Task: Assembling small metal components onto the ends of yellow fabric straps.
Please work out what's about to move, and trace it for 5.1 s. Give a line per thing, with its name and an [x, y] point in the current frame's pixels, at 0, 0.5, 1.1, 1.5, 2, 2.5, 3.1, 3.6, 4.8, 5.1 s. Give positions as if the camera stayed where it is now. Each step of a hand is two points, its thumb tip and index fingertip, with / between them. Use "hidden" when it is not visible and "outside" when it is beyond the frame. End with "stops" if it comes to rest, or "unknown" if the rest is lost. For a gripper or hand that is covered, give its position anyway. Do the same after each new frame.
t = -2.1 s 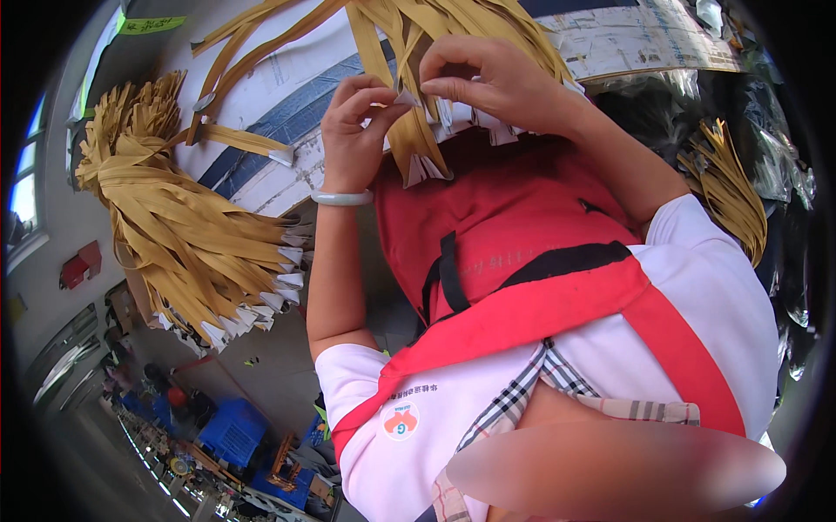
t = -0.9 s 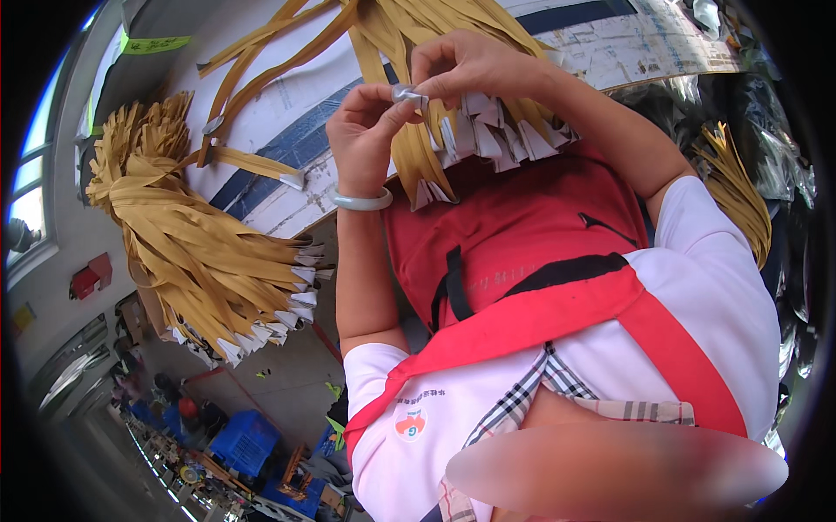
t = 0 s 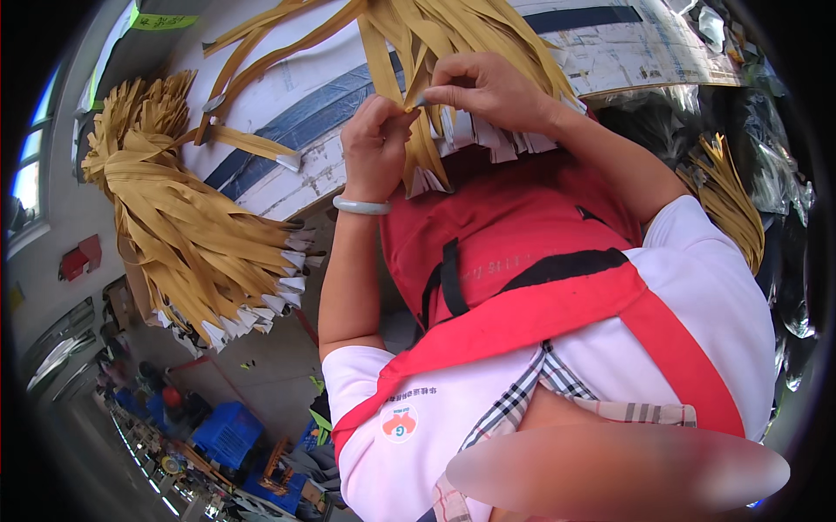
yellow fabric strap with grey tip: [417, 86] [401, 74] [354, 20] [354, 20] [354, 20] [354, 20] [354, 20] [354, 20] hidden hidden
yellow fabric strap with grey tip: hidden hidden [425, 86] [421, 94] [415, 87] [416, 59] [412, 77] [402, 74] [311, 25] [311, 25]
left hand: [404, 110]/[395, 117] [399, 112]/[390, 116] [250, 108]/[248, 101] [419, 127]/[409, 117] [405, 120]/[411, 96] [410, 94]/[404, 69] [419, 103]/[416, 88] [399, 92]/[398, 90] [455, 134]/[443, 129] [415, 146]/[411, 148]
right hand: [430, 95]/[443, 96] [410, 97]/[411, 85] [463, 84]/[465, 81] [447, 103]/[444, 94] [433, 114]/[428, 104] [427, 76]/[427, 80] [424, 88]/[426, 90] [409, 84]/[416, 74] [441, 82]/[449, 74] [468, 82]/[475, 76]

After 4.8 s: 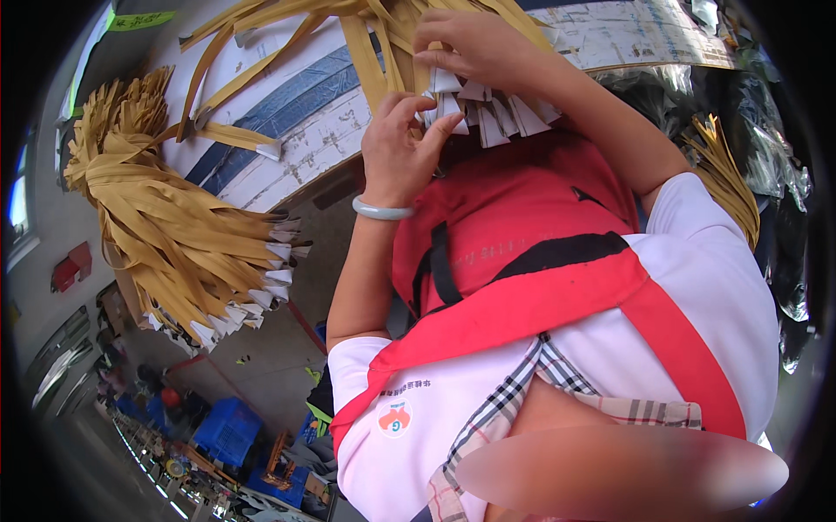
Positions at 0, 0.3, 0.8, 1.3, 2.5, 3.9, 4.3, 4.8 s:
yellow fabric strap with grey tip: hidden [409, 71] [417, 79] [419, 78] [385, 33] hidden hidden hidden
yellow fabric strap with grey tip: hidden hidden hidden hidden [351, 51] [351, 51] [366, 118] [370, 111]
left hand: [440, 114]/[427, 110] [399, 127]/[394, 130] [430, 125]/[420, 115] [464, 123]/[461, 108] [401, 114]/[389, 101] [216, 148]/[215, 148] [390, 179]/[379, 177] [389, 190]/[382, 185]
right hand: [424, 61]/[432, 52] [453, 60]/[460, 54] [482, 113]/[469, 112] [471, 90]/[461, 88] [404, 102]/[401, 97] [432, 37]/[440, 51] [417, 179]/[420, 167] [399, 177]/[396, 167]

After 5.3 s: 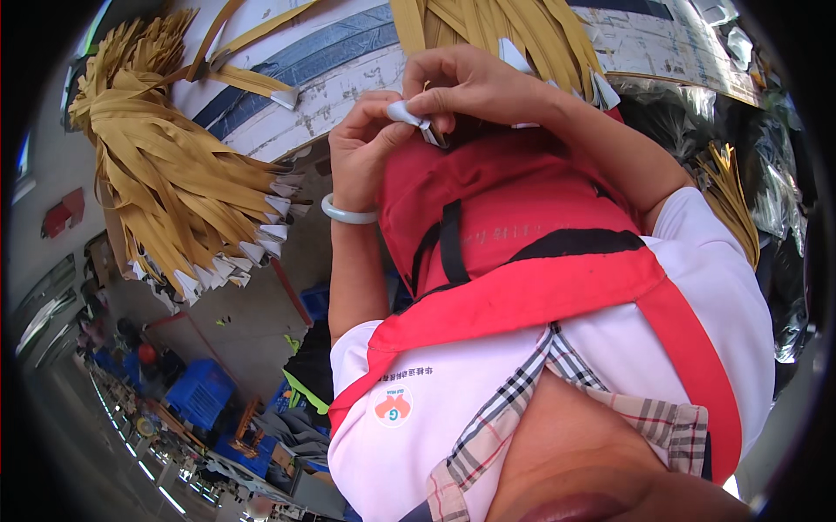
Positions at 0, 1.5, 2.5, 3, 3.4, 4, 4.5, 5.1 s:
yellow fabric strap with grey tip: [410, 37] [284, 23] [284, 23] [284, 23] [284, 23] [284, 23] [284, 23] hidden
yellow fabric strap with grey tip: hidden [423, 83] [413, 68] [431, 35] [410, 72] [425, 90] [290, 29] hidden
left hand: [409, 124]/[405, 112] [353, 123]/[344, 107] [427, 146]/[423, 136] [420, 123]/[414, 106] [406, 91]/[398, 81] [416, 102]/[407, 102] [251, 121]/[241, 120] [435, 10]/[426, 2]
right hand: [414, 114]/[419, 109] [455, 110]/[468, 115] [443, 134]/[440, 127] [437, 129]/[444, 120] [418, 90]/[432, 76] [429, 74]/[436, 77] [496, 61]/[500, 65] [487, 78]/[494, 68]

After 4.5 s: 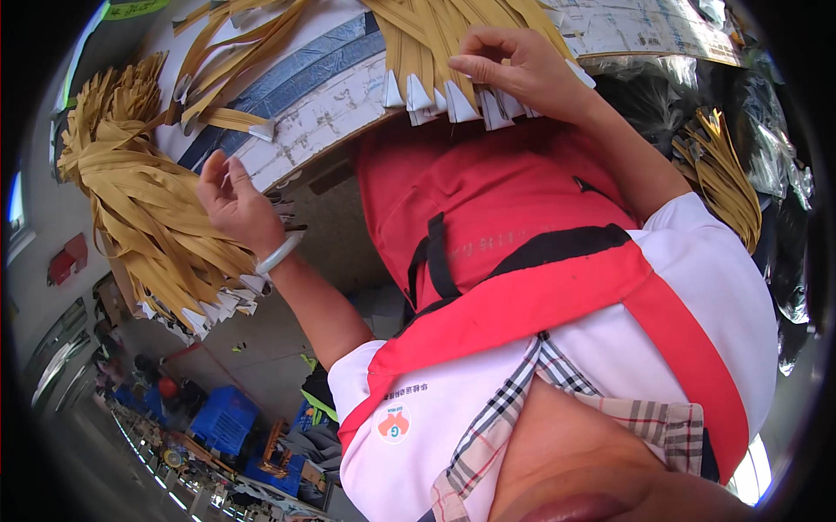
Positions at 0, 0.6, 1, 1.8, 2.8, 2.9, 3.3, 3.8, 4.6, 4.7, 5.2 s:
yellow fabric strap with grey tip: hidden [411, 26] [365, 50] [372, 18] [370, 62] [363, 53] [312, 47] hidden hidden hidden hidden
left hand: [232, 161]/[223, 161] [394, 22]/[384, 15] [369, 100]/[369, 80] [392, 92]/[382, 68] [375, 84]/[366, 73] [374, 91]/[365, 84] [301, 99]/[285, 110] [417, 106]/[425, 82] [411, 94]/[406, 87] [408, 89]/[404, 81] [397, 77]/[392, 68]
right hand: [459, 67]/[465, 69] [454, 84]/[460, 73] [425, 101]/[417, 94] [404, 68]/[399, 67] [381, 70]/[382, 63] [381, 74]/[385, 73] [418, 48]/[429, 55] [446, 56]/[458, 51] [430, 94]/[425, 81] [424, 96]/[424, 83] [406, 72]/[412, 60]

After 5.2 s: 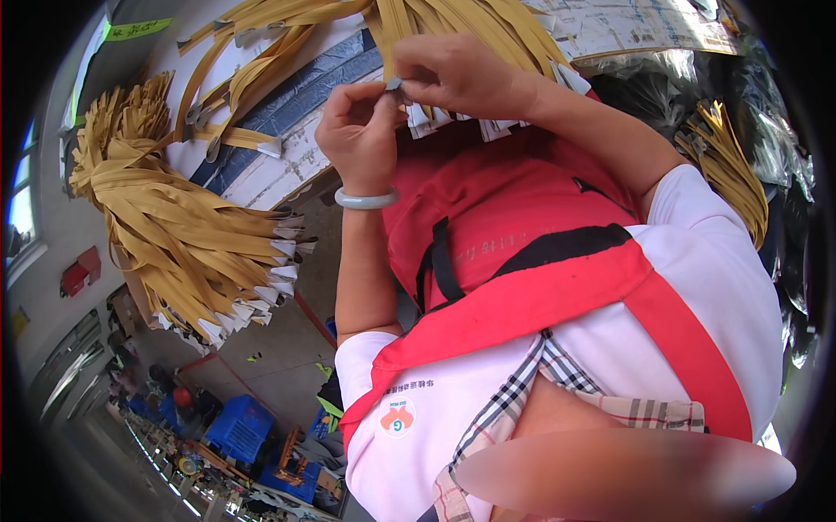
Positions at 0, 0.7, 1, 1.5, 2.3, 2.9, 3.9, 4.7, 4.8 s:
yellow fabric strap with grey tip: hidden hidden [392, 61] [395, 64] [387, 68] [374, 50] [285, 50] hidden hidden
yellow fabric strap with grey tip: hidden hidden hidden hidden hidden hidden [393, 60] [381, 44] [383, 42]
left hand: [395, 93]/[390, 85] [363, 108]/[352, 115] [295, 126]/[286, 112] [407, 118]/[405, 108] [390, 98]/[386, 90] [380, 74]/[373, 72] [258, 101]/[256, 99] [381, 81]/[379, 78] [378, 72]/[378, 70]
right hand: [403, 88]/[409, 76] [419, 75]/[427, 76] [438, 64]/[448, 67] [421, 97]/[423, 89] [402, 90]/[397, 82] [387, 67]/[390, 61] [418, 36]/[427, 45] [393, 68]/[392, 66] [393, 69]/[390, 64]

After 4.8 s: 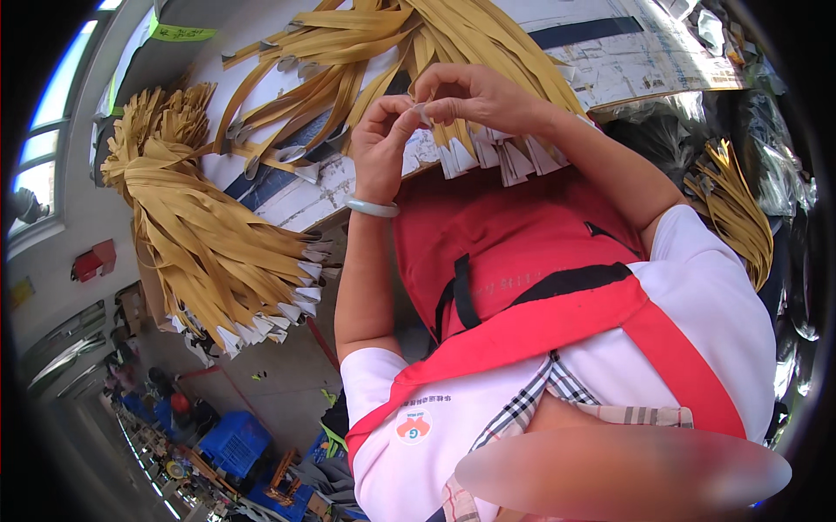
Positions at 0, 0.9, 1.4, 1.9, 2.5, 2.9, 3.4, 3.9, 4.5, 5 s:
yellow fabric strap with grey tip: hidden hidden [438, 125] [431, 110] [430, 112] [422, 90] [415, 89] hidden hidden hidden
yellow fabric strap with grey tip: hidden hidden hidden hidden hidden [441, 143] [441, 143] [441, 143] [417, 114] [416, 80]
left hand: [414, 113]/[414, 110] [422, 115]/[413, 103] [389, 118]/[385, 123] [456, 167]/[464, 149] [434, 143]/[429, 134] [422, 124]/[417, 113] [415, 128]/[412, 121] [276, 157]/[266, 154] [425, 166]/[422, 160] [408, 135]/[408, 128]
right hand: [428, 111]/[425, 107] [426, 109]/[431, 103] [440, 98]/[451, 107] [461, 127]/[469, 121] [449, 143]/[450, 133] [431, 120]/[438, 117] [427, 113]/[426, 113] [475, 66]/[482, 74] [438, 153]/[438, 145] [426, 145]/[423, 138]

